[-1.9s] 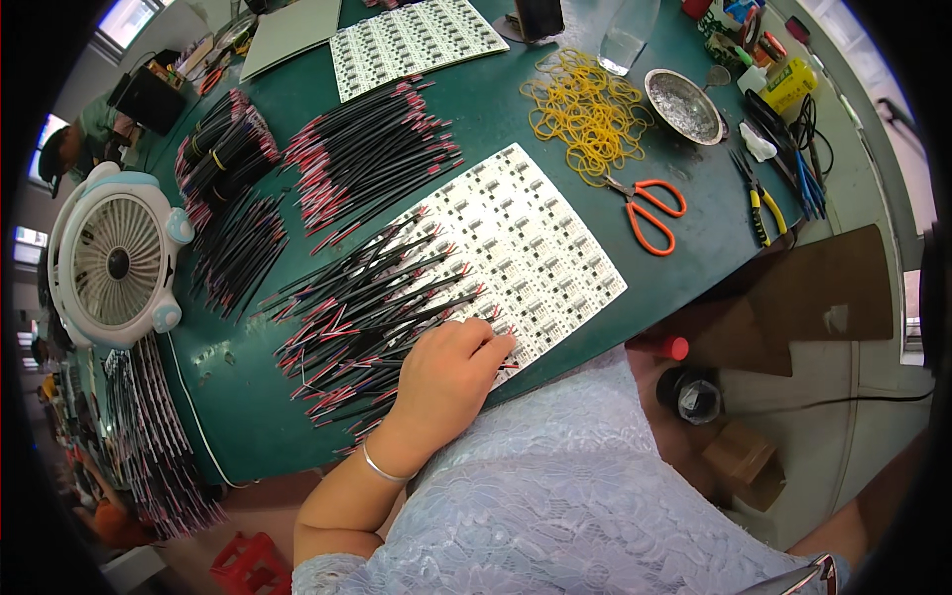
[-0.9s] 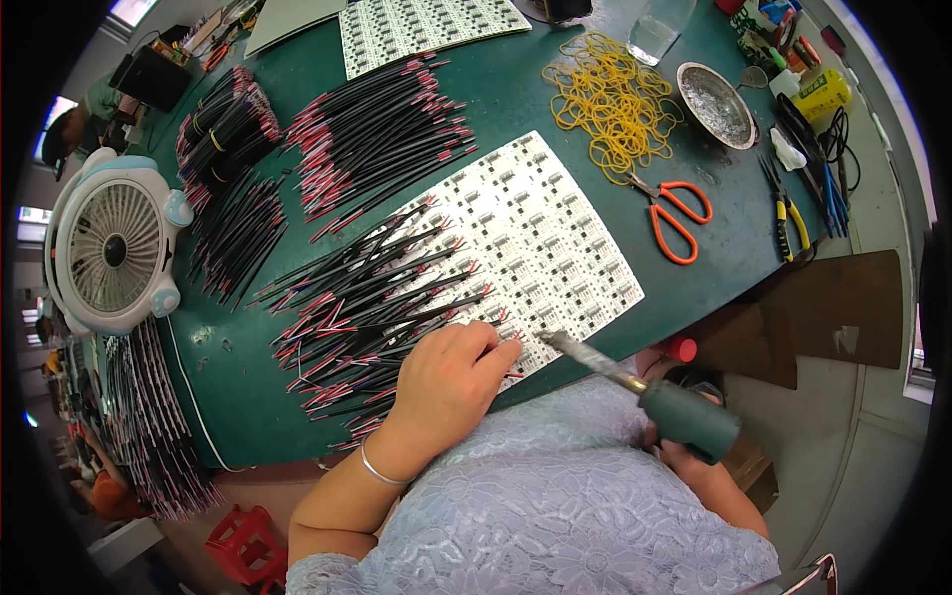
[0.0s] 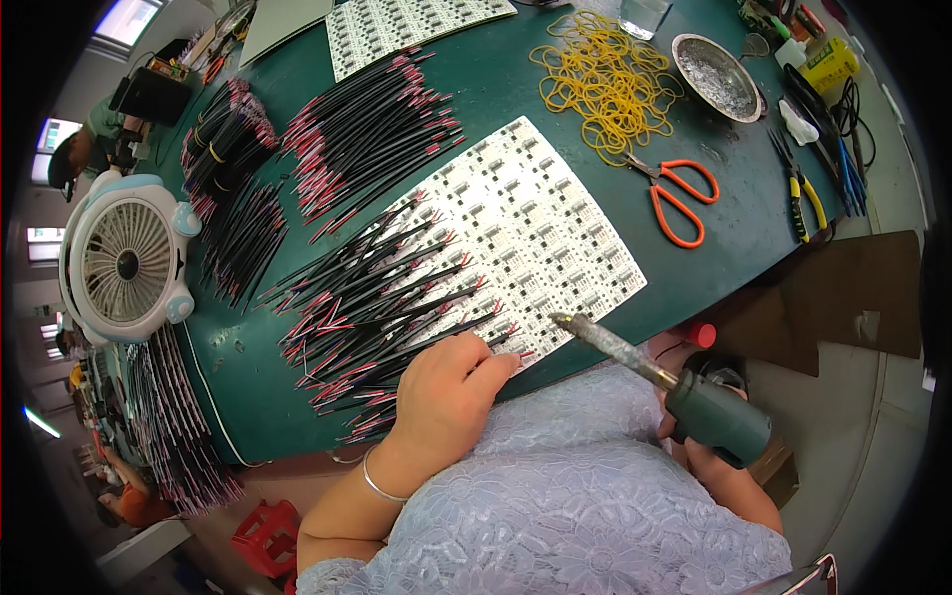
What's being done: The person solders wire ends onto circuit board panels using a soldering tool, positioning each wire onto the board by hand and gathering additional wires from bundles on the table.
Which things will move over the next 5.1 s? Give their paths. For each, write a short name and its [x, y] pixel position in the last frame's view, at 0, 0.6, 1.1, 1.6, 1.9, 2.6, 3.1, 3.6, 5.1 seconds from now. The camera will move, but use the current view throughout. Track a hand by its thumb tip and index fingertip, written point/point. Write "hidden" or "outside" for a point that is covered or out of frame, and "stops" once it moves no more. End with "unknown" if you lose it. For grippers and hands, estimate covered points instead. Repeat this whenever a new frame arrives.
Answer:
green soldering gun: [689, 397] [660, 402] [653, 401] [663, 406] [658, 405] [665, 405] [664, 405] [660, 405] [701, 380]
right hand: [675, 430]/[668, 415] [656, 440]/[651, 422] [656, 438]/[652, 422] [658, 444]/[655, 429] [658, 442]/[656, 426] [660, 442]/[655, 425] [657, 445]/[655, 429] [657, 439]/[654, 422] [685, 423]/[681, 391]

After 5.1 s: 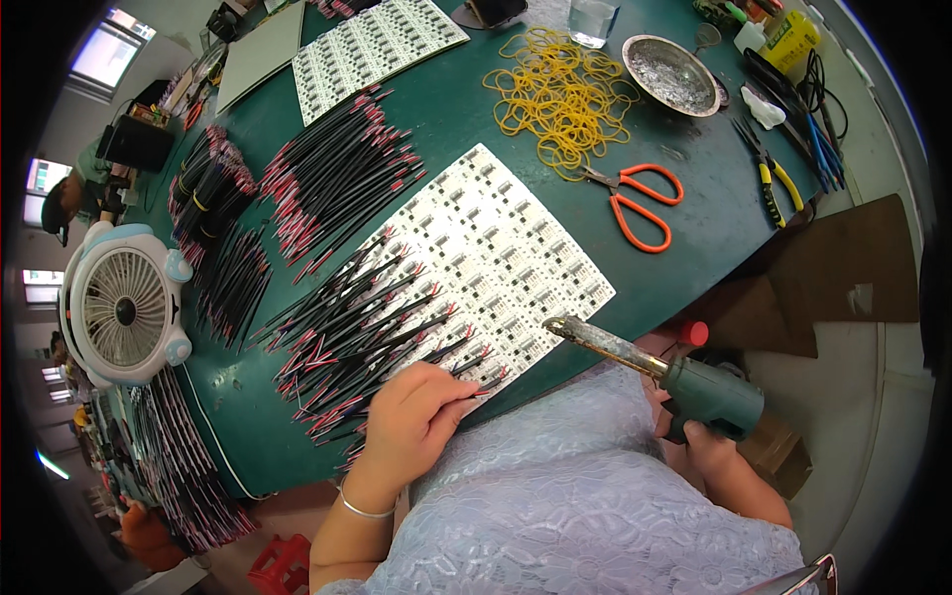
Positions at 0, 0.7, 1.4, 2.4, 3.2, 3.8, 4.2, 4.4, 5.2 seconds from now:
green soldering gun: [686, 381] [674, 398] [654, 398] [661, 401] [666, 405] [716, 298] [697, 224] [686, 220] [659, 199]
bunch of black wires with purple tips: hidden hidden hidden hidden hidden hidden hidden [235, 275] [198, 349]
few black wires with red tips: [428, 411] [458, 394] [457, 392] [457, 394] [457, 396] hidden hidden hidden hidden
left hand: [469, 405]/[474, 388] [516, 370]/[529, 359] [524, 368]/[524, 361] [516, 367]/[529, 358] [518, 365]/[528, 357] [529, 370]/[533, 351] [236, 287]/[218, 248] [248, 283]/[242, 252] [189, 331]/[183, 321]
right hand: [673, 425]/[666, 393] [664, 435]/[663, 419] [657, 431]/[655, 414] [664, 428]/[661, 419] [669, 436]/[664, 420] [718, 357]/[683, 303] [705, 286]/[675, 236] [691, 274]/[668, 230] [679, 245]/[650, 218]

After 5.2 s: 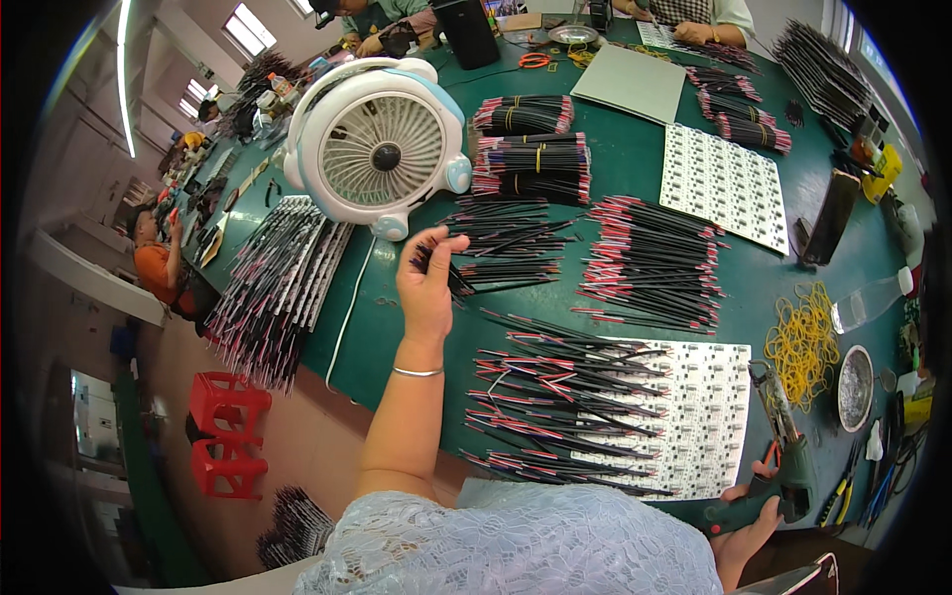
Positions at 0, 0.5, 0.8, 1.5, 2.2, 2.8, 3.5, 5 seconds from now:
green soldering gun: [793, 460] [842, 410] [841, 403] [844, 377] [847, 411] [793, 431] [724, 435] [756, 437]
bunch of black wires with purple tips: [436, 263] [601, 248] [660, 285] [696, 340] [693, 250] [627, 346] stops
left hand: [442, 244]/[442, 229] [626, 254]/[619, 231] [694, 280]/[686, 276] [717, 355]/[713, 351] [727, 259]/[737, 262] [629, 354]/[665, 340] [644, 359]/[661, 349] [644, 362]/[660, 350]
right hand: [782, 493]/[777, 463] [830, 447]/[823, 417] [824, 448]/[817, 409] [791, 404]/[809, 381] [784, 437]/[825, 406] [776, 462]/[771, 430] [713, 464]/[720, 441] [736, 467]/[737, 443]

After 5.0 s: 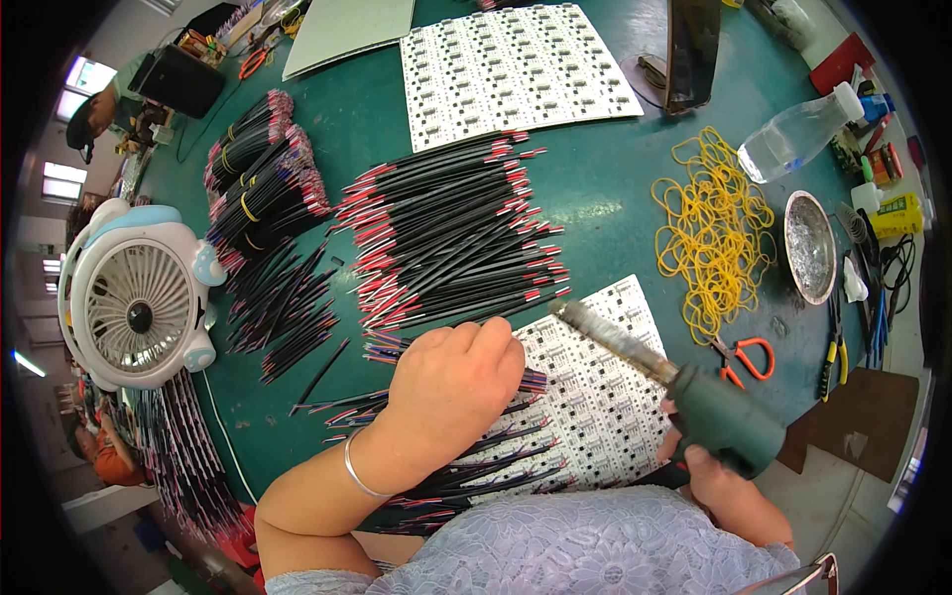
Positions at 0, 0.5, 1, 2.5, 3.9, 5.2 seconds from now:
green soldering gun: [696, 393] [707, 399] [657, 420] [719, 406] [668, 421] [658, 445]
bunch of black wires with purple tips: [457, 367] [459, 391] [464, 399] [461, 401] [461, 404] [476, 425]
left hand: [495, 372]/[508, 348] [492, 387]/[497, 371] [503, 389]/[521, 368] [498, 398]/[516, 371] [499, 397]/[512, 375] [517, 409]/[532, 391]
right hand: [678, 447]/[672, 405] [693, 459]/[689, 397] [652, 473]/[649, 446] [689, 465]/[685, 403] [652, 474]/[650, 443] [652, 490]/[662, 447]

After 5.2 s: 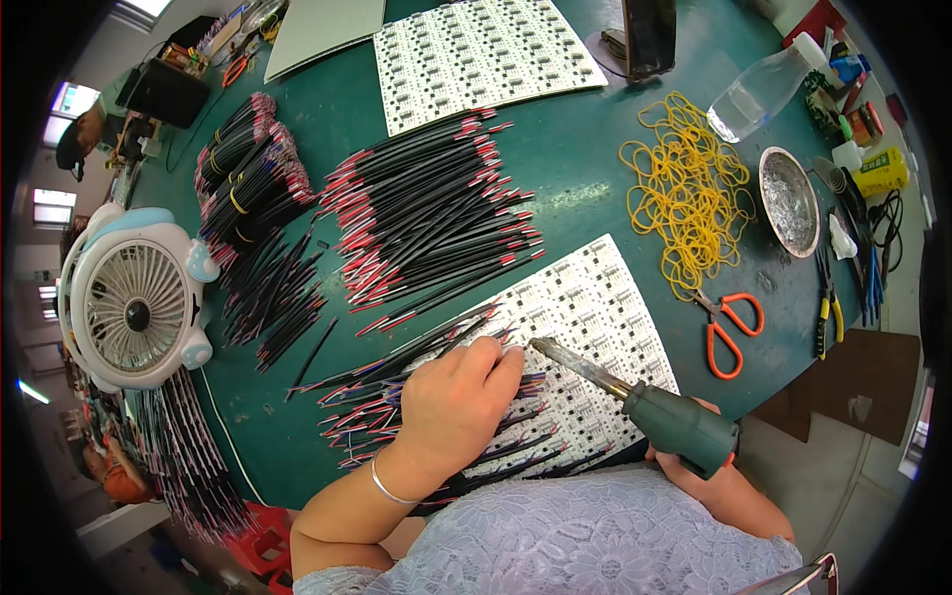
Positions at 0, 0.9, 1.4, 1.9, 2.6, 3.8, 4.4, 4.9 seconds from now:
green soldering gun: [650, 408] [652, 417] [648, 414] [648, 414] [656, 414] [815, 405] [736, 376] [711, 397]
bunch of black wires with purple tips: [463, 394] [464, 397] [459, 392] [458, 390] [460, 390] [241, 428] [357, 419] [466, 416]
left hand: [503, 376]/[516, 356] [497, 377]/[518, 358] [494, 372]/[518, 360] [501, 373]/[515, 358] [498, 375]/[517, 362] [237, 414]/[233, 402] [360, 412]/[357, 394] [501, 395]/[516, 371]
right hand: [649, 454]/[654, 409] [652, 456]/[650, 434] [652, 449]/[649, 423] [649, 451]/[647, 427] [653, 449]/[648, 429] [786, 449]/[781, 401] [720, 436]/[711, 383] [698, 448]/[689, 403]

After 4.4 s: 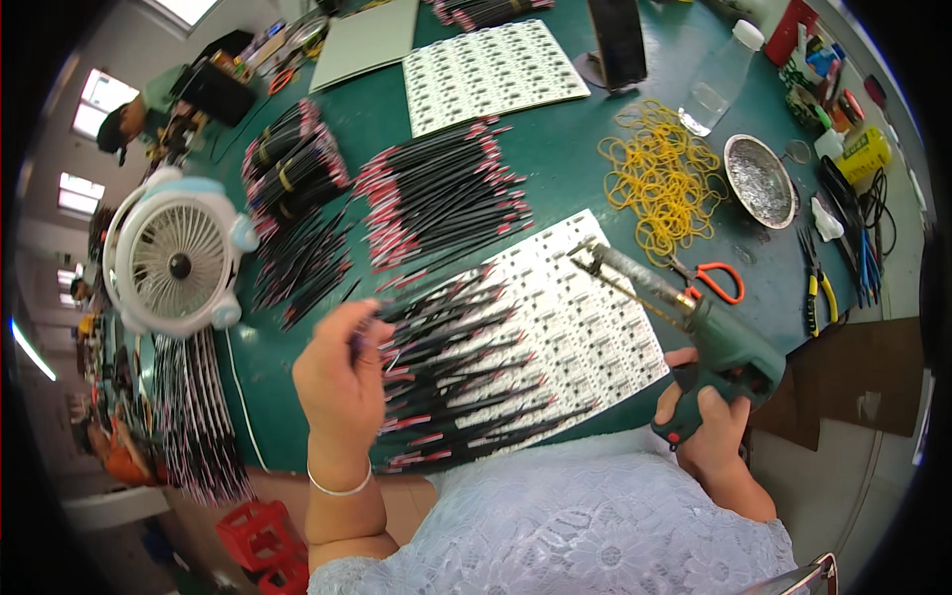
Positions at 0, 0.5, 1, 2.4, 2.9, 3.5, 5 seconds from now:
green soldering gun: [714, 330] [694, 354] [661, 388] [646, 392] [684, 370] [669, 411] [647, 422]
bunch of black wires with purple tips: [364, 335] [461, 361] [469, 368] [472, 366] [473, 366] [474, 384] [484, 387]
left hand: [368, 332]/[368, 309] [495, 346]/[508, 323] [498, 358]/[520, 337] [502, 353]/[520, 337] [503, 357]/[520, 338] [505, 374]/[516, 360] [514, 376]/[531, 357]
right hand: [702, 387]/[693, 342] [682, 402]/[673, 363] [658, 424]/[650, 403] [645, 434]/[645, 405] [675, 419]/[667, 373] [658, 443]/[650, 423] [644, 449]/[642, 431]

